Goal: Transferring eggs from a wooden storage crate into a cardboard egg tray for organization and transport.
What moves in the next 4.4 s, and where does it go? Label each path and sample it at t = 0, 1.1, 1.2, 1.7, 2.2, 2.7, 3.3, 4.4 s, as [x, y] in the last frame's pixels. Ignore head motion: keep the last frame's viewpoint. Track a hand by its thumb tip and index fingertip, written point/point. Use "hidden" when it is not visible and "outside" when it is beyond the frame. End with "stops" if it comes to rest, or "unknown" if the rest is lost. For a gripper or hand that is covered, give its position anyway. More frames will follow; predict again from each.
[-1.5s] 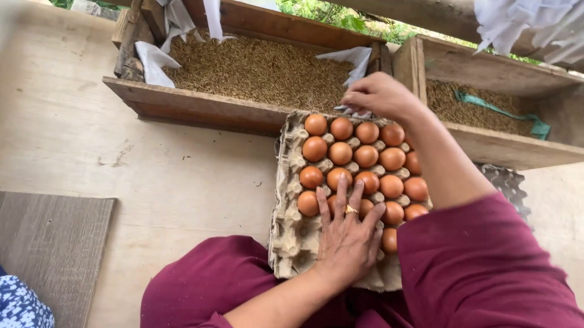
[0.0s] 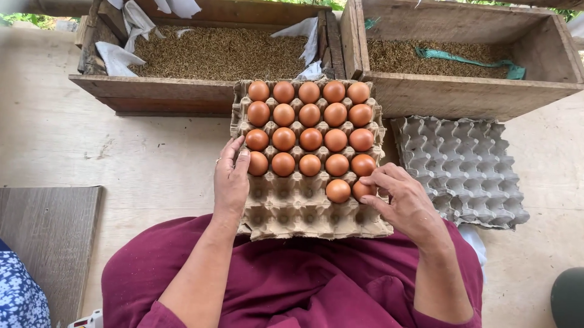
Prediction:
left hand: [245, 151]/[241, 135] [230, 150]/[232, 139] [229, 150]/[229, 139] [235, 158]/[233, 148] [244, 162]/[233, 144] [242, 176]/[234, 155] [242, 190]/[240, 163] [242, 193]/[224, 161]
right hand: [362, 200]/[361, 183] [364, 205]/[363, 185] [363, 206]/[363, 184] [362, 204]/[360, 180] [366, 198]/[362, 175] [371, 199]/[367, 179] [362, 204]/[371, 186] [390, 215]/[398, 191]

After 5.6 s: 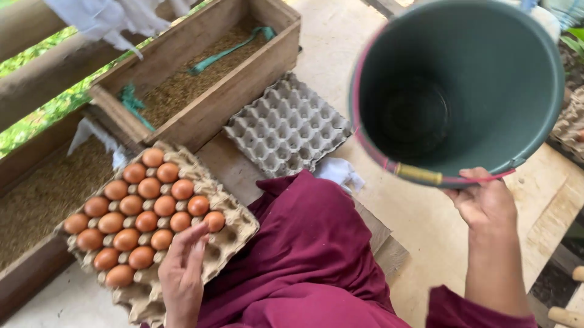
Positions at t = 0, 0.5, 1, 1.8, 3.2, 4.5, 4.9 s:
green plastic bucket with pink handle: [454, 94] [28, 263] outside outside outside outside outside
brown cardboard tray of eggs: [155, 230] [155, 230] [155, 230] [155, 230] [155, 230] [170, 225] [167, 222]
empty grey egg tray: [287, 128] [287, 128] [287, 128] [287, 128] [282, 133] [331, 113] [331, 113]
left hand: [202, 241]/[204, 227] outside outside outside [127, 327]/[95, 303] [144, 314]/[137, 304] [121, 301]/[135, 286]
right hand: [463, 175]/[474, 176] [239, 251]/[239, 248] outside/[108, 324] outside [261, 166]/[242, 157] [219, 165]/[219, 158] [238, 156]/[236, 151]

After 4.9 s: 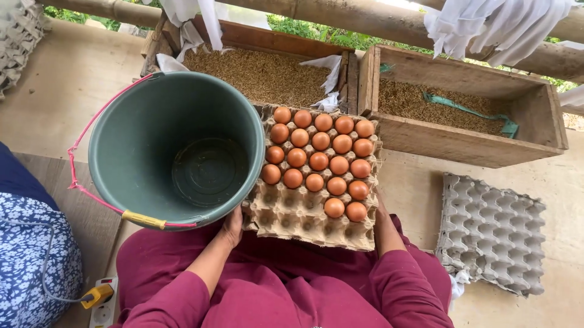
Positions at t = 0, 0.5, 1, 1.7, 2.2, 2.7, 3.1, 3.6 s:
green plastic bucket with pink handle: [177, 150] [177, 150] [177, 150] [177, 150] [189, 161] [201, 153] [201, 152] [196, 162]
brown cardboard tray of eggs: [316, 176] [314, 170] [331, 182] [332, 187] stops
brown egg: [356, 211] [356, 211] [356, 211] [356, 211] [356, 211] [372, 224] [378, 237] hidden
left hand: [239, 187]/[248, 186] [240, 189]/[250, 188] [261, 196]/[268, 194] [251, 230]/[245, 208] [238, 231]/[238, 215] [242, 224]/[241, 211] [249, 221]/[239, 211] [238, 235]/[235, 225]
right hand: [391, 185]/[391, 179] [397, 189]/[396, 183] [387, 166]/[386, 162] [400, 213]/[401, 206] [371, 229]/[375, 212] [372, 222]/[378, 213] [380, 216]/[375, 216] [354, 237]/[354, 221]

